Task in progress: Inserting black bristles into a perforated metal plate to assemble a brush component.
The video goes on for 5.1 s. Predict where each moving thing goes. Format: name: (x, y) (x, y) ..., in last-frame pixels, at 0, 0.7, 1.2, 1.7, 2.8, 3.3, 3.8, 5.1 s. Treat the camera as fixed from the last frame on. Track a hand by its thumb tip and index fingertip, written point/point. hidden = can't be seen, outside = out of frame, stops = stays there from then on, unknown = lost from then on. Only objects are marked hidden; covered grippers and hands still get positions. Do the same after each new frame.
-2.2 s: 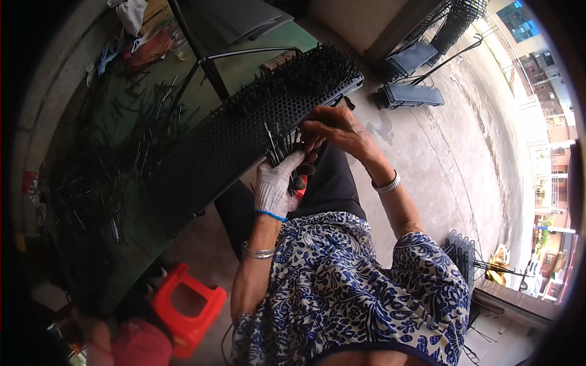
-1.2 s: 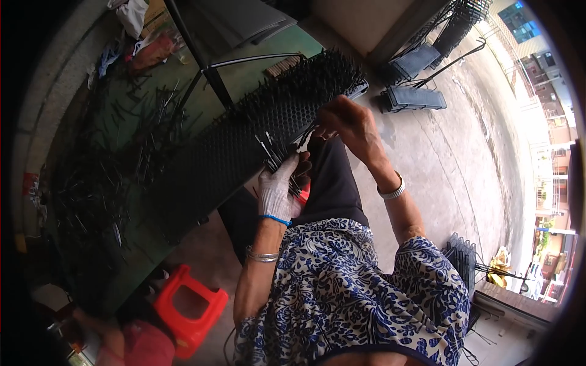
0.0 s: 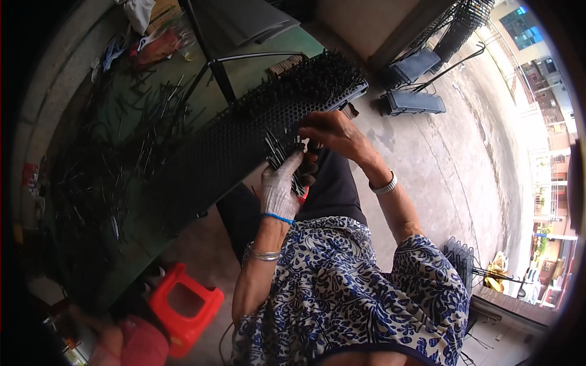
left hand: (299, 150)/(302, 147) (293, 151)/(297, 148) (292, 152)/(297, 149) (298, 151)/(302, 148) (288, 151)/(293, 149) (287, 153)/(292, 151) (300, 155)/(303, 154) (301, 154)/(304, 151)
right hand: (304, 128)/(303, 125) (339, 92)/(339, 88) (327, 94)/(326, 90) (314, 111)/(313, 102) (345, 97)/(344, 94) (328, 96)/(326, 89) (326, 93)/(323, 83) (312, 131)/(310, 133)

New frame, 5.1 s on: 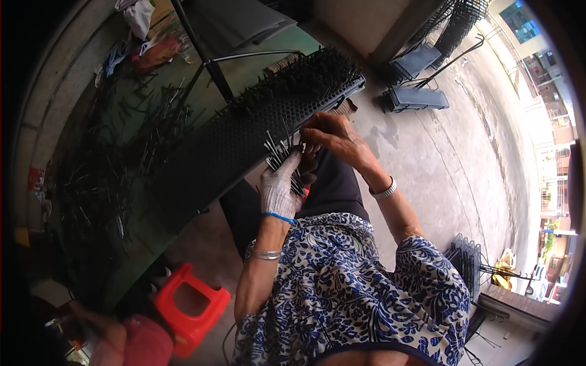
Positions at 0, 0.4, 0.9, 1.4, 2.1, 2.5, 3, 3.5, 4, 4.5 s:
right hand: (307, 126)/(306, 129) (315, 84)/(315, 80) (295, 86)/(294, 79) (299, 108)/(299, 99) (307, 116)/(304, 122) (310, 114)/(307, 119) (324, 83)/(321, 80) (308, 89)/(305, 83) (296, 130)/(297, 130) (330, 98)/(327, 97)

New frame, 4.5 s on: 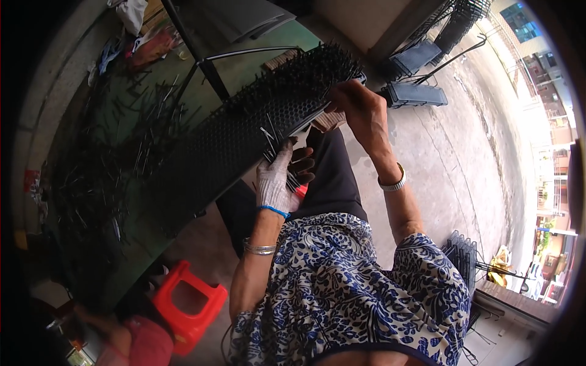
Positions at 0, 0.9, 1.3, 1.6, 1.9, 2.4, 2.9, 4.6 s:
bunch of black bristles: (278, 156) (283, 155) (290, 159) (290, 161) (291, 160) (289, 161) (285, 156) (286, 156)
left hand: (289, 142)/(296, 140) (291, 149)/(297, 145) (300, 154)/(306, 152) (301, 154)/(307, 152) (302, 153)/(308, 151) (304, 152)/(306, 151) (299, 146)/(301, 142) (300, 145)/(308, 146)
right hand: (331, 97)/(328, 96) (316, 90)/(312, 82) (313, 88)/(310, 80) (310, 84)/(307, 77) (308, 87)/(306, 80) (310, 125)/(312, 117) (338, 100)/(338, 96) (334, 107)/(333, 105)

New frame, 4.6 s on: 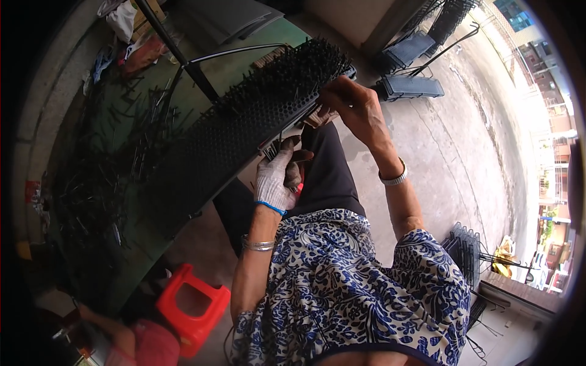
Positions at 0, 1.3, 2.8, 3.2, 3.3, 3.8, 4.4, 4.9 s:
left hand: (291, 142)/(299, 142) (278, 144)/(290, 140) (273, 146)/(281, 144) (271, 148)/(280, 146) (271, 148)/(280, 145) (273, 151)/(279, 147) (272, 151)/(278, 147) (277, 148)/(284, 144)
right hand: (323, 102)/(322, 100) (308, 87)/(303, 76) (299, 79)/(298, 74) (294, 76)/(292, 71) (294, 76)/(292, 71) (292, 78)/(288, 74) (282, 83)/(278, 74) (276, 84)/(268, 72)

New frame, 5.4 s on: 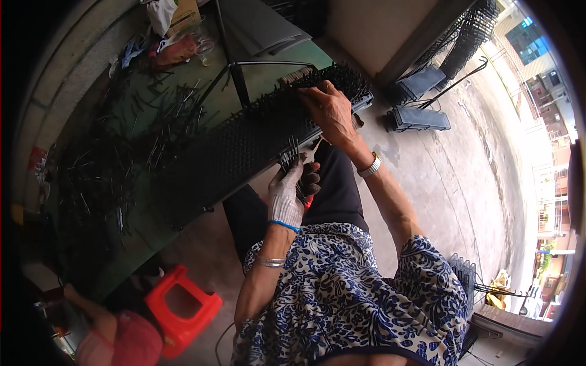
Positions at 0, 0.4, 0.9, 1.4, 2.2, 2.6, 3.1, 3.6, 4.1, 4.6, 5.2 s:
bunch of black bristles: (292, 161) (291, 162) (290, 164) (286, 163) (292, 164) (291, 164) (303, 161) (287, 162) (284, 162) (280, 162) (286, 166)
right hand: (306, 98)/(303, 90) (300, 94)/(301, 88) (311, 136)/(309, 133) (325, 94)/(325, 89) (318, 127)/(317, 126) (324, 103)/(322, 100) (317, 136)/(316, 134) (314, 96)/(313, 91) (296, 130)/(295, 120) (319, 111)/(320, 110) (311, 104)/(310, 99)

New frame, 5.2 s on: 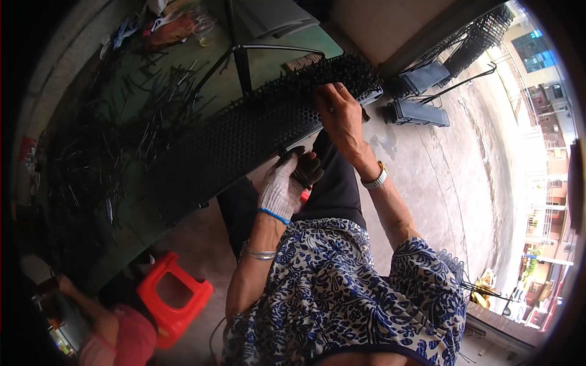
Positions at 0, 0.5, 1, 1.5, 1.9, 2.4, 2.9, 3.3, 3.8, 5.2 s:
bunch of black bristles: (287, 159) (293, 158) (305, 161) (316, 158) hidden hidden hidden hidden hidden hidden
black perforated metal plate with hanger rod: (265, 135) (265, 135) (265, 135) (265, 135) (265, 135) (265, 135) (265, 135) (271, 131) (257, 134) (253, 133)
left hand: (291, 151)/(300, 146) (294, 151)/(306, 150) (309, 153)/(319, 152) (317, 157)/(328, 160) (311, 154)/(324, 158) (306, 159)/(317, 161) (284, 158)/(294, 153) (175, 191)/(175, 181) (158, 203)/(147, 199) (153, 149)/(130, 132)
right hand: (320, 95)/(319, 91) (314, 100)/(313, 87) (310, 148)/(307, 145) (321, 147)/(318, 144) (342, 97)/(343, 93) (332, 100)/(334, 96) (328, 103)/(327, 92) (335, 125)/(335, 121) (314, 122)/(300, 136) (277, 217)/(270, 213)

